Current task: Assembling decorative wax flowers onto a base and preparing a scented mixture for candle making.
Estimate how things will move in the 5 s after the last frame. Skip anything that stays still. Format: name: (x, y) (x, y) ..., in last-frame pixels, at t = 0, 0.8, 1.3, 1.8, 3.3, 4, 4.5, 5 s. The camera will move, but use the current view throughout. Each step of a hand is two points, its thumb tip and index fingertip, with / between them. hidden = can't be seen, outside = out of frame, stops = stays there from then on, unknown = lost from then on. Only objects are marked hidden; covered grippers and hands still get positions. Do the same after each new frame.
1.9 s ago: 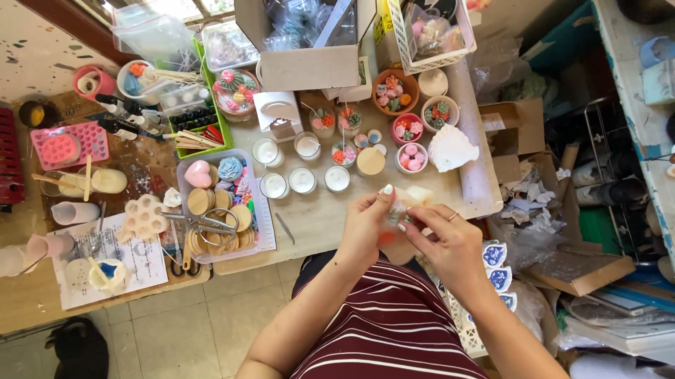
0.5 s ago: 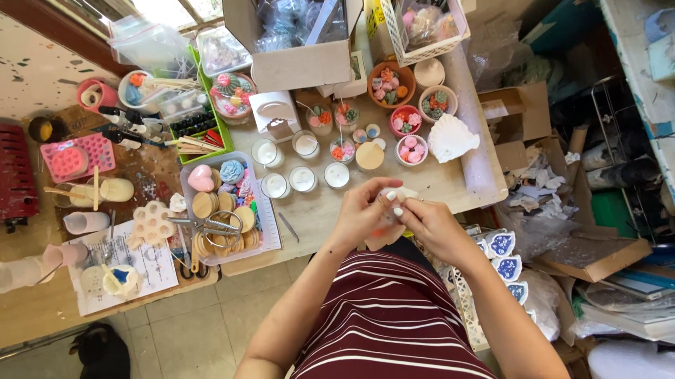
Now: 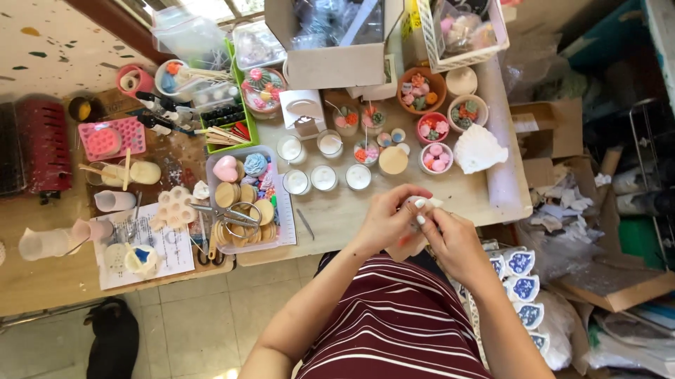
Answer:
translucent flower-shaped silicone mold: (411, 226) (417, 207) (419, 224) (450, 212) (447, 169) (425, 166) (430, 166) (435, 176)
orange wax flower: (404, 240) hidden hidden (422, 218) (448, 213) (433, 208) (437, 209) (442, 221)
left hand: (417, 202)/(425, 195) (415, 186)/(406, 170) (417, 198)/(415, 187) (420, 182)/(423, 179) (426, 200)/(422, 165) (416, 184)/(418, 162) (409, 180)/(422, 166) (417, 185)/(425, 169)
right hand: (422, 219)/(423, 217) (429, 207)/(422, 205) (419, 219)/(419, 226) (607, 214)/(603, 214) (482, 189)/(464, 169) (453, 209)/(446, 182) (469, 204)/(451, 182) (457, 221)/(461, 178)

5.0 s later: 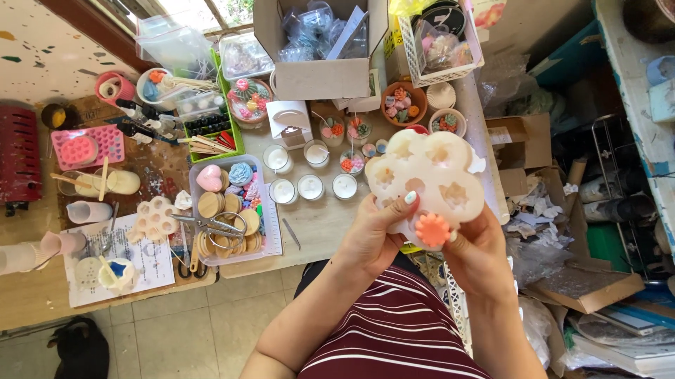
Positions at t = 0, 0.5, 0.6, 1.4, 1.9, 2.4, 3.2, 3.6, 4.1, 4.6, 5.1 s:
translucent flower-shaped silicone mold: (425, 185) (434, 193) (435, 192) (414, 181) (411, 183) (386, 183) (378, 179) (385, 187) (397, 206) (551, 214) (634, 227)
orange wax flower: (432, 230) (430, 243) (434, 245) (427, 223) (435, 222) (490, 202) (445, 230) (428, 240) (440, 245) (553, 262) (630, 282)
left hand: (409, 195)/(416, 178) (414, 204)/(419, 180) (418, 208)/(420, 179) (412, 203)/(390, 168) (411, 209)/(392, 171) (387, 200)/(366, 174) (379, 201)/(355, 175) (385, 208)/(365, 183) (407, 232)/(379, 205) (558, 233)/(532, 204) (636, 246)/(609, 219)
right hand: (447, 230)/(450, 187) (430, 234)/(488, 191) (425, 231)/(505, 189) (413, 245)/(445, 215) (421, 238)/(442, 207) (516, 204)/(472, 203) (432, 243)/(426, 233) (399, 237)/(412, 210) (421, 254)/(420, 231) (551, 253)/(559, 247) (622, 264)/(616, 259)

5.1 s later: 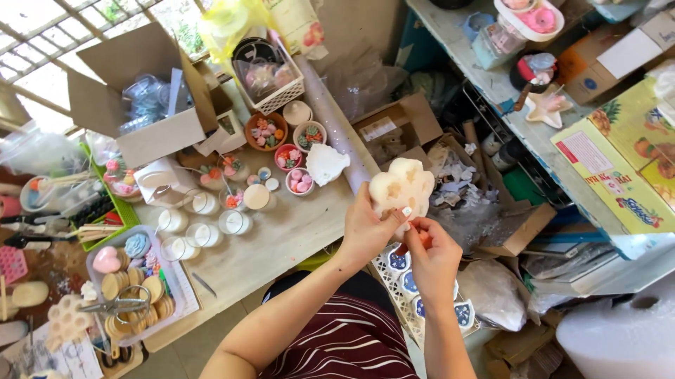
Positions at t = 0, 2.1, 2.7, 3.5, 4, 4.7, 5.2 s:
translucent flower-shaped silicone mold: (402, 193) hidden outside outside outside outside outside
orange wax flower: (424, 240) (81, 167) stops
small metal stirring spoon: hidden (150, 314) (119, 324) (71, 342) (52, 352) (88, 340) outside
right hand: (407, 227)/(407, 223) (214, 141)/(217, 136) (68, 368)/(62, 346) (22, 367)/(24, 361) (16, 370)/(17, 365) (82, 349)/(91, 331) (80, 353)/(92, 333)

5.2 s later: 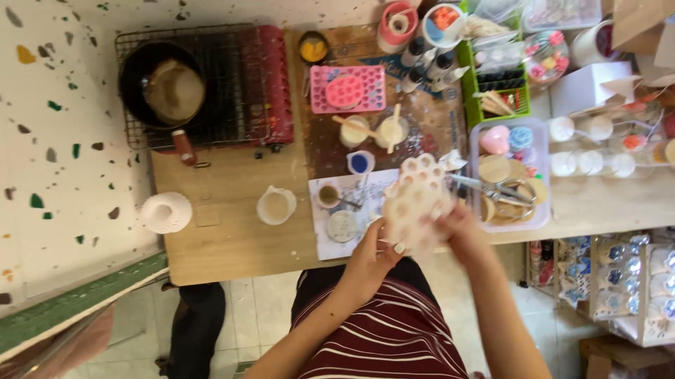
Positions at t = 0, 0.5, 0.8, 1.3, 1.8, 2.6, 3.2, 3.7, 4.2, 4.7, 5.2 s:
translucent flower-shaped silicone mold: (416, 216) (419, 119) stops
small metal stirring spoon: (346, 201) (346, 201) (346, 201) (346, 201) (346, 201) (346, 201) (346, 201) (346, 201) (327, 204) (315, 205) (315, 206)
dark green dye bottle: hidden hidden hidden hidden hidden (506, 77) (508, 131) (400, 223) (297, 245) (268, 242) (266, 244)
black dye bottle: hidden hidden hidden (491, 70) (526, 105) hidden hidden hidden hidden hidden hidden
left hand: (398, 248)/(384, 222) (349, 258)/(346, 247) (365, 257)/(356, 243) (356, 259)/(349, 245) (370, 232)/(366, 219) (317, 275)/(309, 264) (343, 242)/(338, 232) (359, 246)/(355, 230) (285, 255)/(290, 249) (254, 253)/(262, 247) (251, 253)/(260, 246)
right hand: (433, 215)/(428, 199) (423, 122)/(429, 112) (459, 105)/(461, 102) (489, 72)/(498, 71) (550, 102)/(545, 107) (496, 82)/(502, 77) (532, 129)/(534, 130) (421, 212)/(419, 213) (344, 201)/(344, 192) (329, 197)/(330, 194) (329, 197)/(329, 193)

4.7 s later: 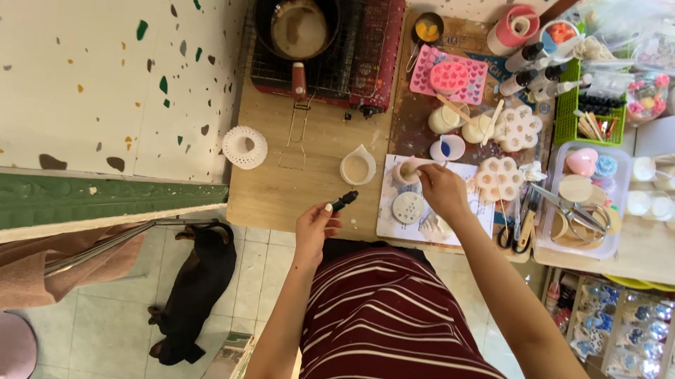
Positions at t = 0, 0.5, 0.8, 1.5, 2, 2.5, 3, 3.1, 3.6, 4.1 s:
right hand: (420, 174)/(420, 172) (422, 173)/(420, 170) (421, 175)/(420, 173) (421, 177)/(421, 175) (420, 177)/(418, 174) (421, 176)/(421, 175) (436, 178)/(434, 175) (434, 182)/(433, 179) (424, 180)/(423, 175) (426, 179)/(425, 176)

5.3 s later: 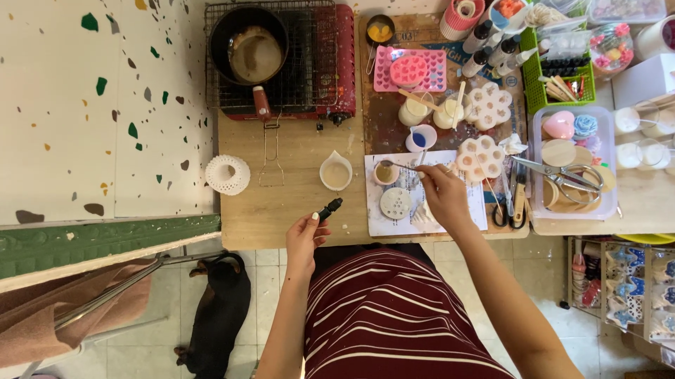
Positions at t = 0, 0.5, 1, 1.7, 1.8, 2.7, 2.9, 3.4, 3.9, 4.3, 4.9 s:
small metal stirring spoon: (401, 165) (395, 177) (391, 175) (385, 171) (384, 171) (388, 169) (388, 171) (387, 167) (388, 165) (390, 170) (397, 176)
right hand: (421, 176)/(417, 169) (405, 181)/(402, 174) (398, 178)/(398, 175) (393, 177)/(391, 172) (392, 177)/(389, 172) (396, 172)/(395, 168) (396, 173)/(394, 169) (396, 170)/(394, 167) (397, 169)/(396, 166) (401, 168)/(399, 165) (408, 183)/(405, 175)

